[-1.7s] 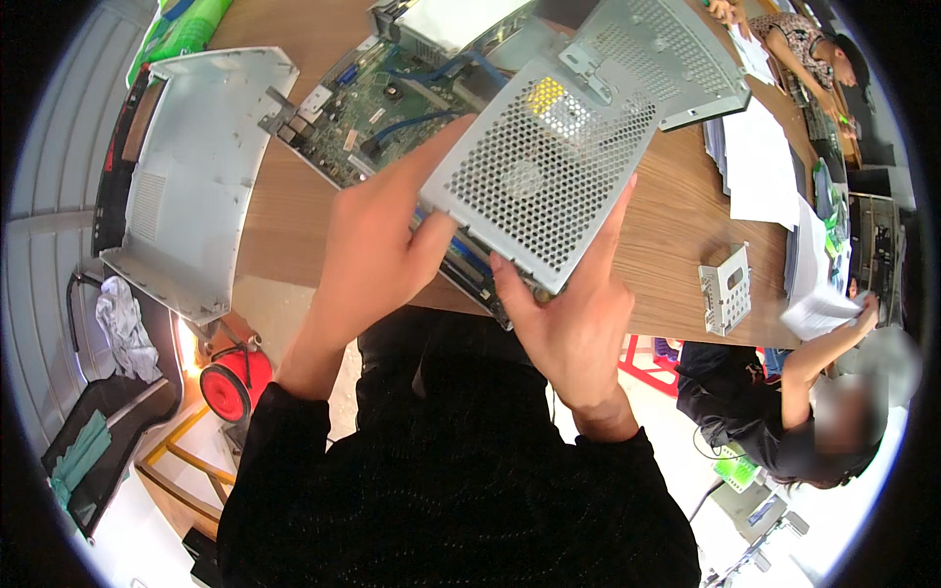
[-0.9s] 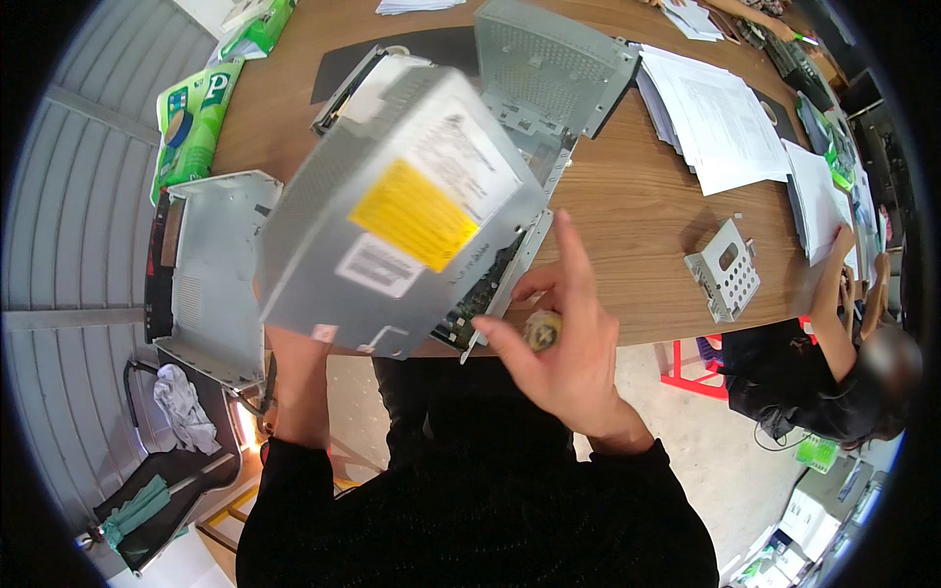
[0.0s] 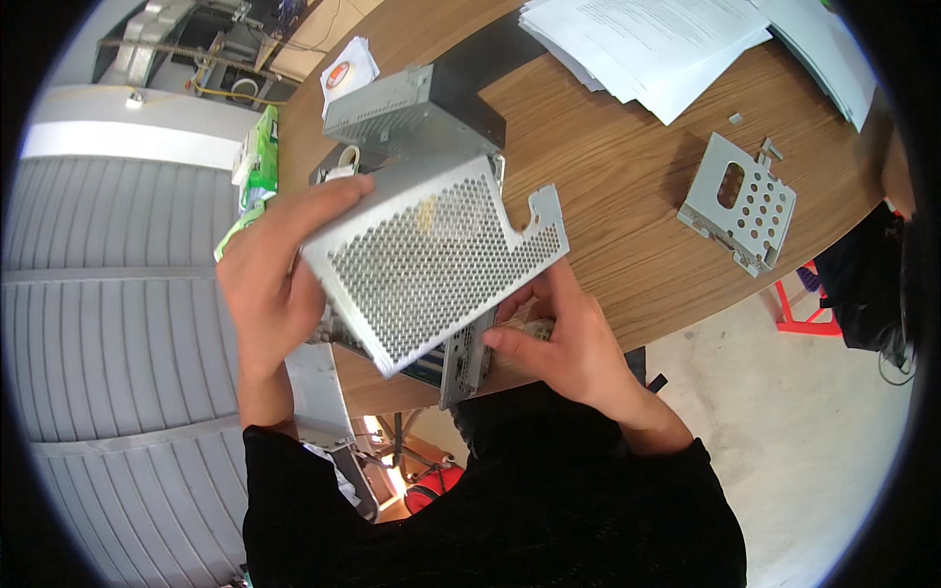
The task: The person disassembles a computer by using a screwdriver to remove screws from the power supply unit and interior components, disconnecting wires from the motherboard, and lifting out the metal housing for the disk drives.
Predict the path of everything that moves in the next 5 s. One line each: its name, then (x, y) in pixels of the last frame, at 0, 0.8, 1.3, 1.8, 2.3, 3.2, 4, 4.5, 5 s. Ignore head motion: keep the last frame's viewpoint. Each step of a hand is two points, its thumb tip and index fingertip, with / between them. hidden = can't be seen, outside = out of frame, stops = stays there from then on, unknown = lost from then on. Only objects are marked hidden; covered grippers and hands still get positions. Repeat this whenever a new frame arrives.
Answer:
perforated metal drive housing with yellow label: (429, 262) (260, 185) (270, 165) (326, 123) (386, 114) (360, 119) (262, 298) (300, 192) (332, 198)
screwdriver with plastic-wrapped yellow and black handle: (537, 332) (583, 359) (583, 349) (593, 324) (542, 225) (556, 230) (573, 280) (559, 282) (562, 281)
left hand: (314, 235)/(343, 194) (194, 190)/(202, 175) (280, 192)/(276, 177) (318, 145)/(338, 137) (371, 137)/(379, 141) (343, 142)/(334, 106) (209, 313)/(226, 291) (291, 176)/(266, 153) (334, 168)/(314, 146)
right hand: (493, 337)/(522, 247) (526, 309)/(529, 254) (545, 293)/(537, 268) (553, 235)/(578, 180) (500, 165)/(533, 98) (517, 171)/(543, 102) (524, 235)/(532, 201) (514, 236)/(525, 204) (512, 241)/(520, 204)

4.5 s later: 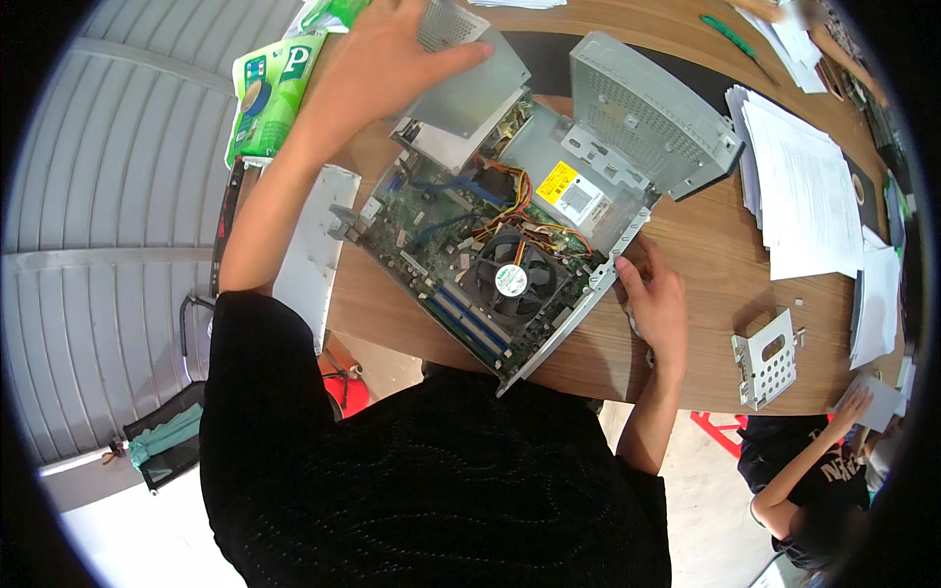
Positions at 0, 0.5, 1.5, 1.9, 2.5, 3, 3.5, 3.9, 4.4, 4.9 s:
perforated metal drive housing with yellow label: (463, 73) (471, 98) (481, 97) (483, 102) (498, 132) (467, 102) (493, 110) (504, 124) (510, 121) (499, 122)
screwdriver with plastic-wrapped yellow and black handle: (638, 329) (644, 328) (654, 326) (660, 321) (659, 327) (662, 284) (673, 290) stops
left hand: (476, 51)/outside (509, 75)/(485, 28) (463, 143)/(459, 63) (442, 127)/(454, 88) (452, 158)/(455, 122) (397, 133)/(413, 93) (423, 147)/(439, 103) (443, 161)/(461, 115) (445, 154)/(479, 100) (451, 192)/(421, 161)
right hand: (621, 263)/(636, 238) (618, 266)/(636, 236) (629, 259)/(634, 237) (634, 255)/(637, 235) (632, 257)/(638, 238) (651, 261)/(673, 235) (502, 175)/(564, 109) (523, 173)/(575, 98) (527, 164)/(582, 103) (518, 157)/(570, 80)

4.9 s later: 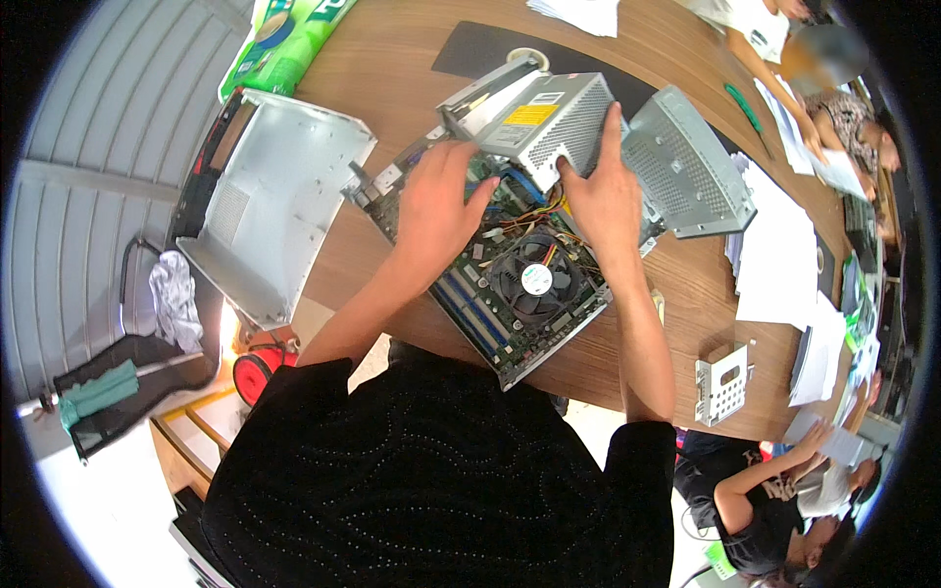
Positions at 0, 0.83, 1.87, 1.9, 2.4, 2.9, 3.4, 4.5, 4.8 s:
perforated metal drive housing with yellow label: (550, 126) (553, 125) (539, 124) (540, 124) (530, 119) (530, 122) (538, 118) (577, 156) (706, 335)
left hand: (490, 179)/(471, 140) (509, 216)/(504, 182) (536, 205)/(542, 193) (535, 207)/(541, 195) (503, 222)/(518, 199) (501, 210)/(513, 194) (480, 170)/(495, 170) (487, 190)/(505, 185) (487, 205)/(507, 191)
right hand: (560, 164)/(625, 112) (594, 158)/(627, 109) (572, 146)/(569, 75) (574, 148)/(570, 79) (571, 150)/(575, 80) (575, 152)/(580, 77) (578, 153)/(588, 86) (603, 205)/(686, 151) (711, 382)/(769, 347)

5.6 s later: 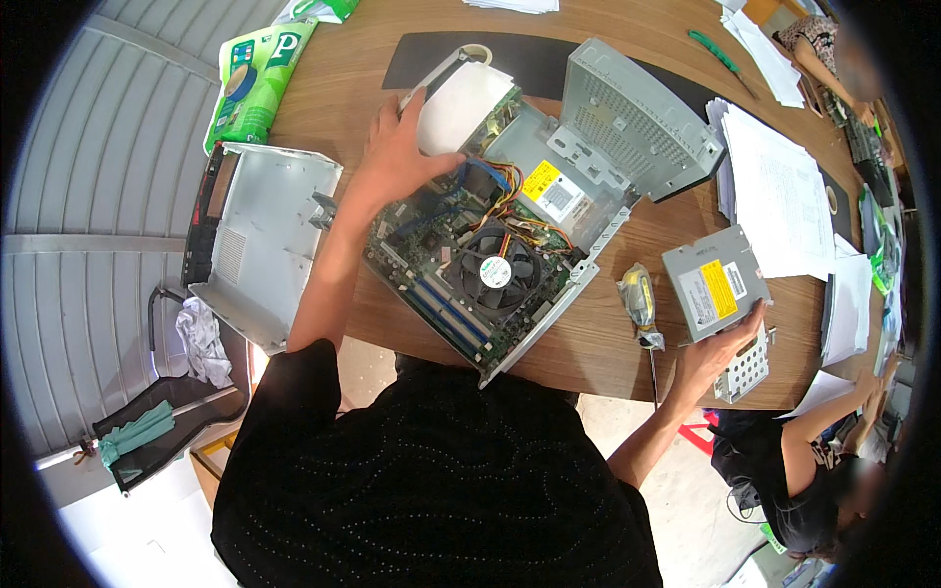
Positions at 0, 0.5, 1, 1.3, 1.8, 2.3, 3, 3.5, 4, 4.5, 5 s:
perforated metal drive housing with yellow label: (715, 284) (699, 269) stops
open desktop computer chassis: (488, 218) (488, 218) (488, 218) (488, 218) (503, 248) (592, 283) (649, 278) (557, 281) (529, 300) (407, 216) (411, 141)
screwdriver with plastic-wrapped yellow and black handle: (641, 309) (641, 309) (641, 309) (641, 309) (638, 374) (674, 327) (708, 352) (683, 355) (681, 354) (573, 182) (539, 72)
left hand: (456, 160)/(417, 92) (455, 157)/(428, 92) (404, 144)/(367, 90) (337, 176)/(337, 169) (365, 279)/(361, 271) (454, 443)/(450, 415) (392, 340)/(392, 303) (420, 195)/(425, 178) (385, 223)/(382, 211) (197, 231)/(175, 211) (222, 229)/(177, 227)
right hand: (709, 307)/(765, 300) (678, 298)/(750, 277) (682, 329)/(730, 304) (639, 341)/(664, 325) (622, 399)/(646, 374) (667, 356)/(698, 334) (695, 359)/(735, 337) (672, 367)/(693, 359) (674, 358)/(686, 343) (578, 206)/(594, 196) (563, 106)/(571, 94)

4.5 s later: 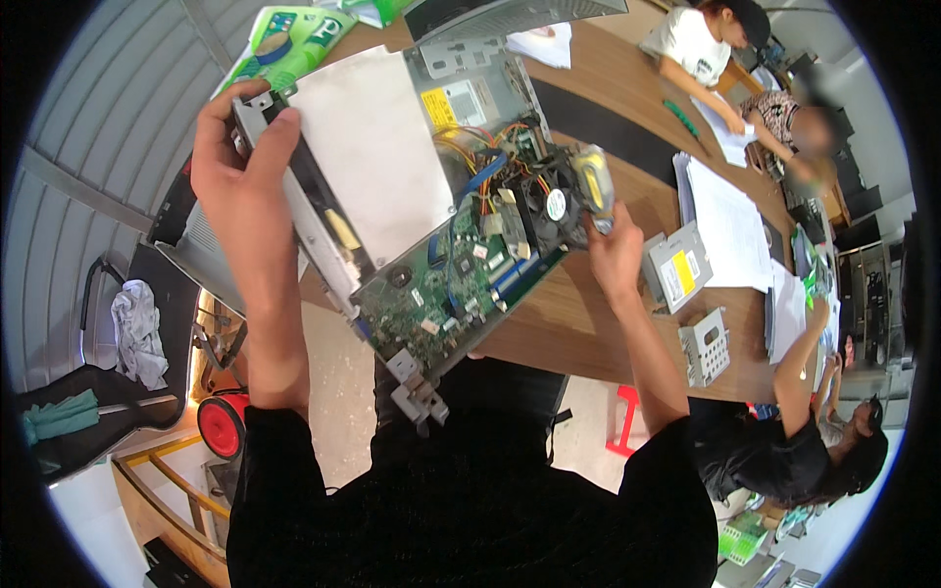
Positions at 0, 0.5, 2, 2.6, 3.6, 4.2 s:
open desktop computer chassis: (434, 206) (447, 142) (508, 137) (506, 136) (501, 133) (517, 126)
screwdriver with plastic-wrapped yellow and black handle: (595, 191) (570, 109) (584, 251) stops
left hand: (294, 111)/(270, 85) (360, 107)/(323, 73) (485, 261)/(484, 268) (472, 255)/(458, 266) (462, 214)/(347, 108) (414, 195)/(330, 87)
right hand: (587, 216)/(600, 209) (574, 141)/(583, 132) (631, 164)/(598, 164) (630, 164)/(608, 162) (690, 103)/(653, 95) (696, 136)/(691, 112)

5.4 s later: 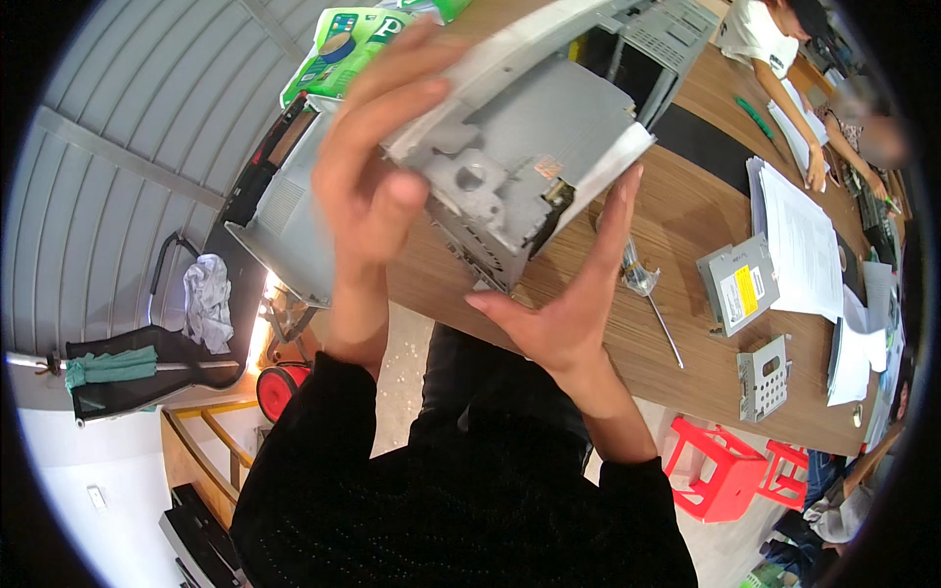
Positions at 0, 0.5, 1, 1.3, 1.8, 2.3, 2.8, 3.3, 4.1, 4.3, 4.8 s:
open desktop computer chassis: (537, 125) (612, 147) (627, 161) (632, 166) (629, 157) (629, 157) (630, 146) (663, 138) (668, 146) stops
screwdriver with plastic-wrapped yellow and black handle: (632, 268) (632, 268) (632, 268) (653, 291) (763, 475) (635, 478) (608, 454) (722, 441) (745, 427) (744, 426) (743, 433)
left hand: (413, 208)/(440, 82) (490, 153)/(589, 114) (541, 150)/(607, 106) (530, 161)/(597, 89) (522, 370)/(542, 327) (497, 355)/(514, 346) (584, 125)/(636, 102) (683, 106)/(693, 100) (694, 98)/(700, 95) stops
right hand: (482, 280)/(620, 180) (578, 264)/(624, 171) (611, 277)/(628, 241) (645, 306)/(661, 265) (746, 495)/(789, 441) (671, 506)/(670, 433) (594, 493)/(627, 428) (690, 479)/(722, 425) (717, 468)/(745, 420) (720, 469)/(744, 420) (701, 460)/(739, 439)

